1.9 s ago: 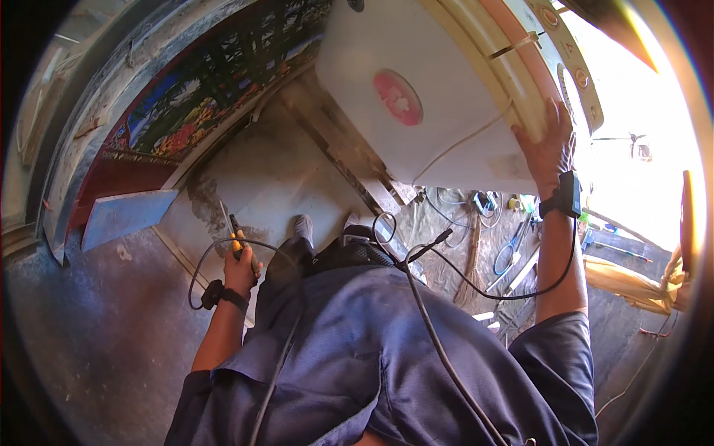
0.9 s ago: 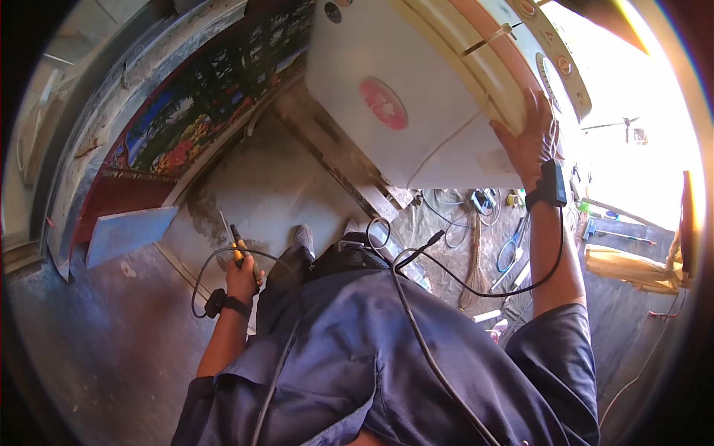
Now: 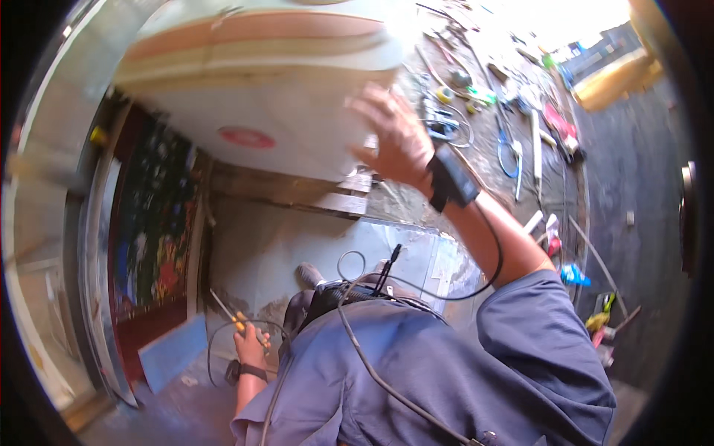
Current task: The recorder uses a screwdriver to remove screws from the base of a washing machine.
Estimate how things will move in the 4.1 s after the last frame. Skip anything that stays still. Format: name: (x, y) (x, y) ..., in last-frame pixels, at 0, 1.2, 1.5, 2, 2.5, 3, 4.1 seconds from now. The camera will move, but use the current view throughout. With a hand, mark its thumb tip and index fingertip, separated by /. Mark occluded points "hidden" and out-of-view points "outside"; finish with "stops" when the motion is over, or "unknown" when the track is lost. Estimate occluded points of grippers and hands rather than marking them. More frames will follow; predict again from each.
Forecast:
bunch of yellow- and teal-handled screwdrivers: (238, 321) (438, 180) (468, 145) (486, 117) (495, 85) (445, 51) (458, 9)
left hand: (249, 324)/(250, 328) (440, 192)/(425, 194) (474, 154)/(461, 156) (491, 127)/(479, 128) (498, 94)/(492, 98) (451, 56)/(446, 62) outside
right hand: (354, 146)/(352, 105) (523, 248)/(518, 251) (547, 208)/(542, 209) (552, 170)/(548, 174) (559, 116)/(557, 121) (524, 76)/(523, 80) (459, 6)/(458, 8)

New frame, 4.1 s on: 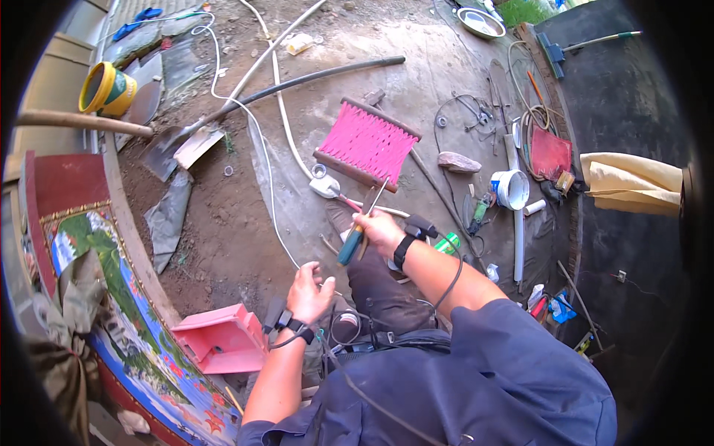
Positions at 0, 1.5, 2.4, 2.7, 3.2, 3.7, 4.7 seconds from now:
bunch of yellow- and teal-handled screwdrivers: (358, 233) (334, 132) hidden hidden hidden hidden hidden
left hand: (330, 281)/(315, 265) (124, 188)/(125, 187) (141, 67)/(142, 73) (143, 29)/(144, 34) outside outside unknown
right hand: (355, 216)/(355, 218) (324, 169)/(329, 175) outside outside outside outside unknown

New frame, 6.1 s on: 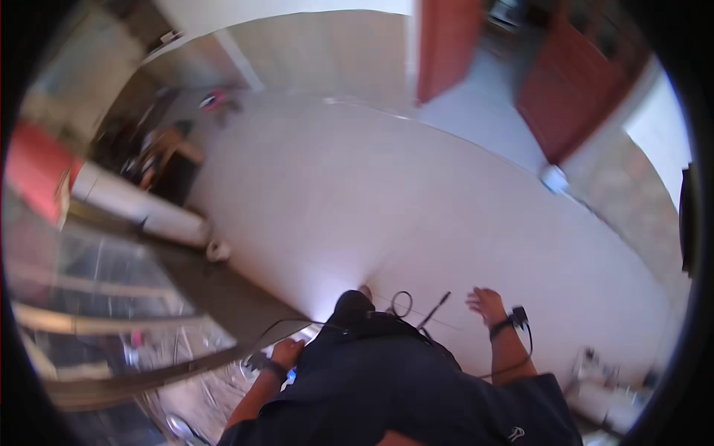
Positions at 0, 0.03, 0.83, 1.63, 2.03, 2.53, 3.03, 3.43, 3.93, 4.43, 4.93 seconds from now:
left hand: (301, 349)/(301, 347) (299, 343)/(300, 341) (398, 122)/(394, 125) (440, 61)/(439, 62) (491, 31)/(487, 31) (512, 30)/(508, 32) (520, 26)/(519, 28) (522, 28)/(519, 28) (528, 24)/(525, 25) (528, 31)/(524, 33) (533, 36)/(532, 38)
right hand: (479, 295)/(475, 299) (475, 287)/(471, 292) (517, 231)/(513, 233) (542, 99)/(539, 101) (542, 85)/(539, 89) (550, 66)/(548, 70) (547, 51)/(546, 55) (544, 49)/(544, 55) (543, 53)/(541, 60) (544, 65)/(541, 69) (533, 49)/(531, 52)

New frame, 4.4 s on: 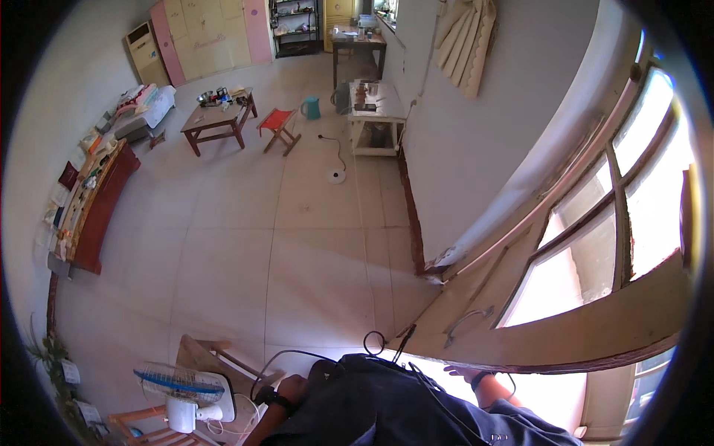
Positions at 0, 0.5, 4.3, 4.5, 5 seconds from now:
left hand: (308, 380)/(304, 383) (311, 366)/(308, 364) (518, 192)/(515, 197) (509, 161)/(506, 164) (494, 133)/(494, 135)
right hand: (453, 358)/(449, 359) (455, 387)/(454, 386) (599, 117)/(596, 104) (565, 121)/(562, 118) (533, 140)/(533, 143)

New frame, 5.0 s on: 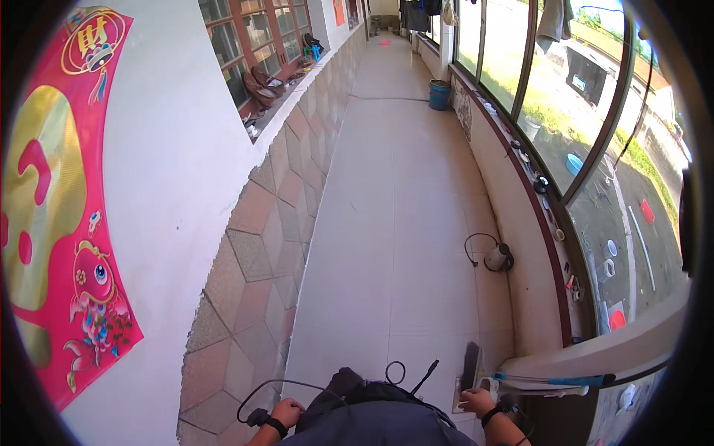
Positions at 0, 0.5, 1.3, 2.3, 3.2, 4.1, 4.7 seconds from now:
left hand: (299, 410)/(301, 410) (322, 251)/(322, 254) (349, 152)/(345, 156) (367, 83)/(367, 85) (371, 63)/(371, 65) (375, 48)/(375, 50) (376, 39)/(375, 41)
right hand: (463, 394)/(462, 395) (461, 260)/(459, 265) (437, 127)/(436, 131) (418, 76)/(419, 80) (410, 55)/(410, 57) (406, 45)/(407, 46) (404, 46)/(405, 48)

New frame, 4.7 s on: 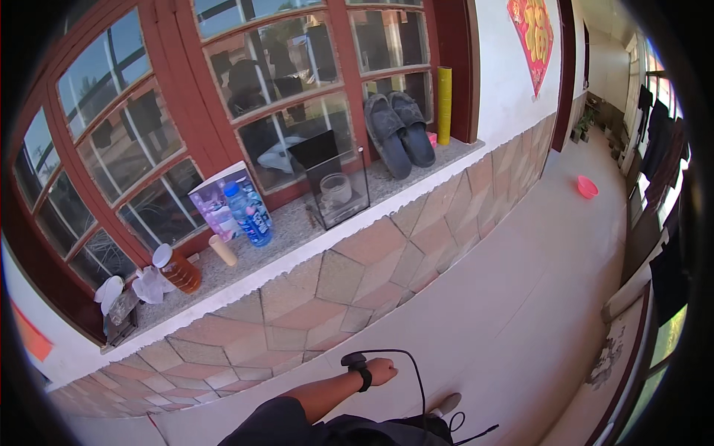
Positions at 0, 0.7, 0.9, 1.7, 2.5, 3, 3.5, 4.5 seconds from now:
left hand: (393, 374)/(386, 375) (496, 268)/(492, 273) (545, 217)/(542, 221) (555, 185)/(554, 188) (561, 163)/(560, 165) (560, 137)/(560, 140) (547, 133)/(547, 134) (510, 110)/(510, 111)
right hand: outside (586, 322)/(582, 327) (586, 320)/(582, 326) (626, 157)/(624, 161) (606, 101)/(599, 97) (576, 111)/(574, 111) (564, 126)/(564, 129) (506, 96)/(506, 98)

